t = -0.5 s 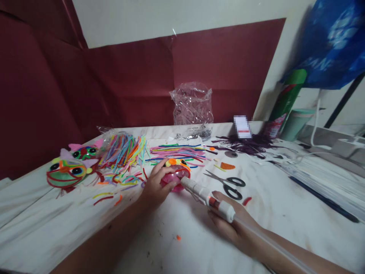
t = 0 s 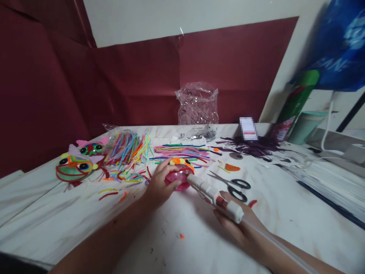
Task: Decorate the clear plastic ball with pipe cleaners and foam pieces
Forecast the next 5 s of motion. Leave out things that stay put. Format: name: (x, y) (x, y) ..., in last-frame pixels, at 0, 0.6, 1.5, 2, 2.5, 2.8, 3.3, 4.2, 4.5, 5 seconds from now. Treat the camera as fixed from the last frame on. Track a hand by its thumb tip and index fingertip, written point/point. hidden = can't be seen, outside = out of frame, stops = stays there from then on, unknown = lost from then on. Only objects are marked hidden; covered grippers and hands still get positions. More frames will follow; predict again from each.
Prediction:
white hot glue gun: (217, 199) (218, 198) (213, 198) (213, 197) (213, 197) (215, 196) (215, 195) (217, 191) stops
left hand: (178, 181)/(178, 171) (178, 180)/(177, 168) (173, 171)/(176, 171) stops
right hand: (217, 209)/(219, 214) (217, 209)/(219, 214) (216, 209)/(214, 212) stops

